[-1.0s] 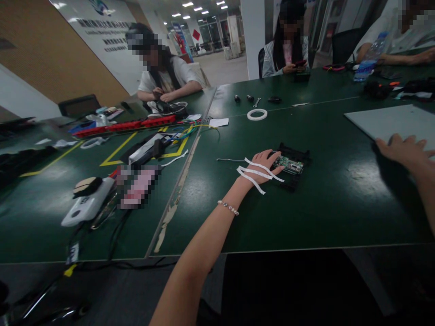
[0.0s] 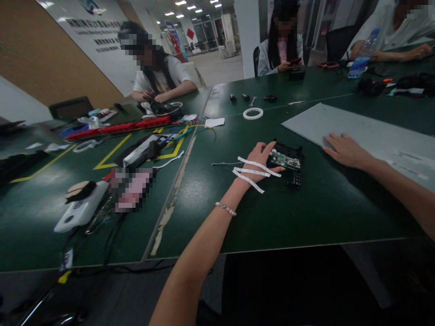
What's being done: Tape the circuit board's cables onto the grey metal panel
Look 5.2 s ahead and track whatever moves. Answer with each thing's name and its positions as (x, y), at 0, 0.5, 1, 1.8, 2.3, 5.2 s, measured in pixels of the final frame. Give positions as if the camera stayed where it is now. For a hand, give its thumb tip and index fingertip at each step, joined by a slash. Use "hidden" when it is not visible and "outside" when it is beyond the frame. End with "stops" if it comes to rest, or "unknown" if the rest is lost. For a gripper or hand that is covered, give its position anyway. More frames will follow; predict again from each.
circuit board with black bracket and cables: (285, 161) (283, 159) (284, 158) (283, 156) (283, 154) (275, 168)
grey metal panel: (376, 140) (353, 148) (349, 150) (348, 148) hidden (293, 162)
white tape strip: (259, 166) (255, 165) (253, 165) (255, 164) (254, 163) (248, 165)
white tape strip: (252, 172) (249, 171) (246, 171) (248, 170) (248, 170) (238, 167)
white tape strip: (249, 181) (246, 180) (245, 180) (246, 180) (246, 180) (233, 175)
left hand: (282, 169)/(276, 143) (279, 165)/(272, 142) (279, 164)/(274, 145) (276, 163)/(274, 147) (275, 162)/(273, 147) (268, 182)/(275, 156)

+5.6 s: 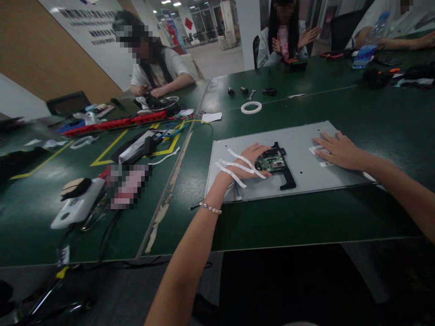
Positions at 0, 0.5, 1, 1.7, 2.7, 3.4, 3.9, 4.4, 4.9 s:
white tape strip: (245, 161) (247, 162) (245, 161) (244, 162) (249, 162) (264, 138) (264, 146) (274, 144) (284, 145)
white tape strip: (237, 166) (239, 167) (237, 166) (233, 164) (244, 169) (246, 168) (232, 158) (238, 165) (255, 160)
white tape strip: (232, 175) (233, 176) (231, 175) (228, 173) (240, 181) (242, 180) (229, 172) (238, 176) (252, 169)
left hand: (269, 176)/(273, 149) (271, 175)/(271, 145) (268, 176)/(268, 145) (264, 175)/(265, 142) (270, 159)/(273, 139) (267, 157)/(270, 137) (259, 140)/(260, 137) (255, 145)/(257, 136) (278, 149)/(280, 143)
right hand: (318, 154)/(314, 139) (316, 154)/(313, 140) (308, 159)/(301, 145) (309, 160)/(299, 146) (258, 166)/(261, 165) (271, 150)/(273, 149) (277, 149)/(277, 148) (290, 141)/(288, 139) (291, 146)/(288, 144)

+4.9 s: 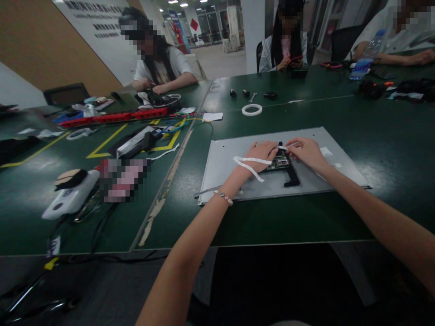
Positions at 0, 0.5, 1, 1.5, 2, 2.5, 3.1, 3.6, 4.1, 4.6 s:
white tape strip: (254, 160) (254, 162) (254, 160) (255, 161) (256, 166) (282, 147) (296, 170) (298, 171) (297, 171) (294, 172)
white tape strip: (250, 169) (251, 171) (252, 170) (252, 170) (254, 176) (246, 173) (253, 183) (256, 186) (254, 183) (251, 181)
left hand: (276, 150)/(278, 145) (277, 151)/(277, 143) (276, 152)/(276, 149) (276, 152)/(274, 148) (272, 155)/(273, 143) (264, 147)/(267, 139) (287, 170)/(301, 169) (287, 174)/(299, 172) (283, 177)/(298, 172) (283, 173)/(292, 170)
right hand: (288, 148)/(286, 146) (290, 149)/(288, 146) (292, 153)/(294, 150) (303, 156)/(304, 156) (272, 164)/(272, 162) (300, 150)/(298, 149) (305, 168)/(303, 167) (299, 171)/(303, 167) (309, 167)/(311, 168) (274, 189)/(265, 176)

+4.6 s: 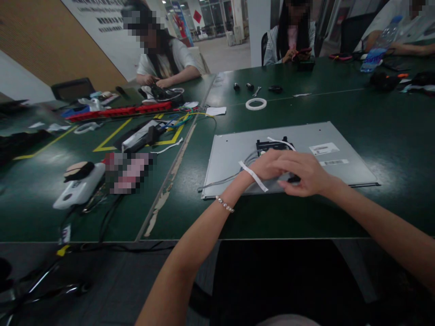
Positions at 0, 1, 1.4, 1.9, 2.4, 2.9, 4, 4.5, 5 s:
white tape strip: (299, 167) (291, 168) stops
white tape strip: (254, 176) (266, 141) (271, 144) (276, 143) (257, 155) (249, 159) (244, 163) (243, 164) (282, 154)
left hand: (287, 167)/(296, 165) (282, 137)/(280, 144) (284, 142)/(281, 148) (271, 140)/(268, 145) (250, 153)/(251, 153) (246, 158)/(248, 158) (240, 159)/(243, 157) (236, 156)/(239, 149) (227, 147)/(231, 142)
right hand: (278, 183)/(269, 170) (292, 138)/(292, 140) (288, 146)/(285, 143) (287, 146)/(285, 145) (274, 167)/(265, 161) (266, 171)/(259, 166) (255, 190)/(248, 178) (259, 188)/(255, 186) (258, 208)/(246, 204)

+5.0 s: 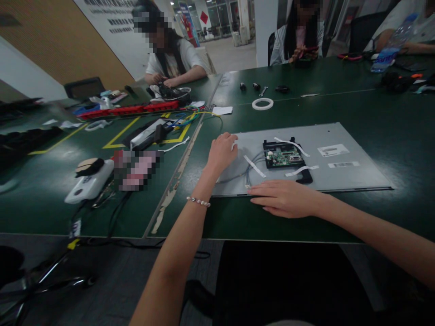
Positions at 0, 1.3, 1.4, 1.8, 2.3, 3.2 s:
circuit board with black bracket and cables: (285, 158) (285, 158) (285, 158) (333, 153) (343, 152) (399, 140)
grey metal panel: (296, 159) hidden hidden (350, 162) (358, 159) (384, 126)
left hand: (234, 145)/(238, 141) (235, 144)/(237, 139) (235, 144)/(237, 139) (238, 146)/(240, 141) (241, 150)/(243, 147) (246, 155)/(248, 148)

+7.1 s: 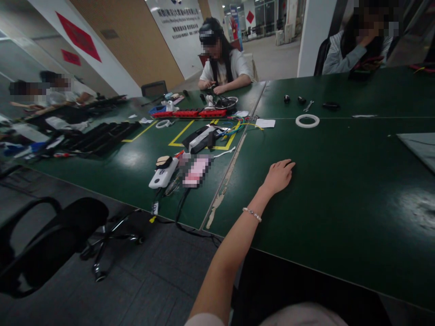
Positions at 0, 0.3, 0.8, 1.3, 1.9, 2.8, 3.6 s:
circuit board with black bracket and cables: hidden hidden (374, 181) (370, 182) (369, 184) (364, 183) (365, 183)
white tape strip: hidden hidden (404, 180) (404, 180) (426, 199) hidden hidden
white tape strip: (336, 167) (336, 167) (336, 167) (336, 167) (344, 163) (314, 166) (286, 212)
left hand: (291, 171)/(296, 163) (290, 170)/(296, 163) (291, 169)/(297, 162) (291, 166)/(296, 157) (334, 167)/(333, 167) (307, 167)/(307, 168) (292, 200)/(296, 184)

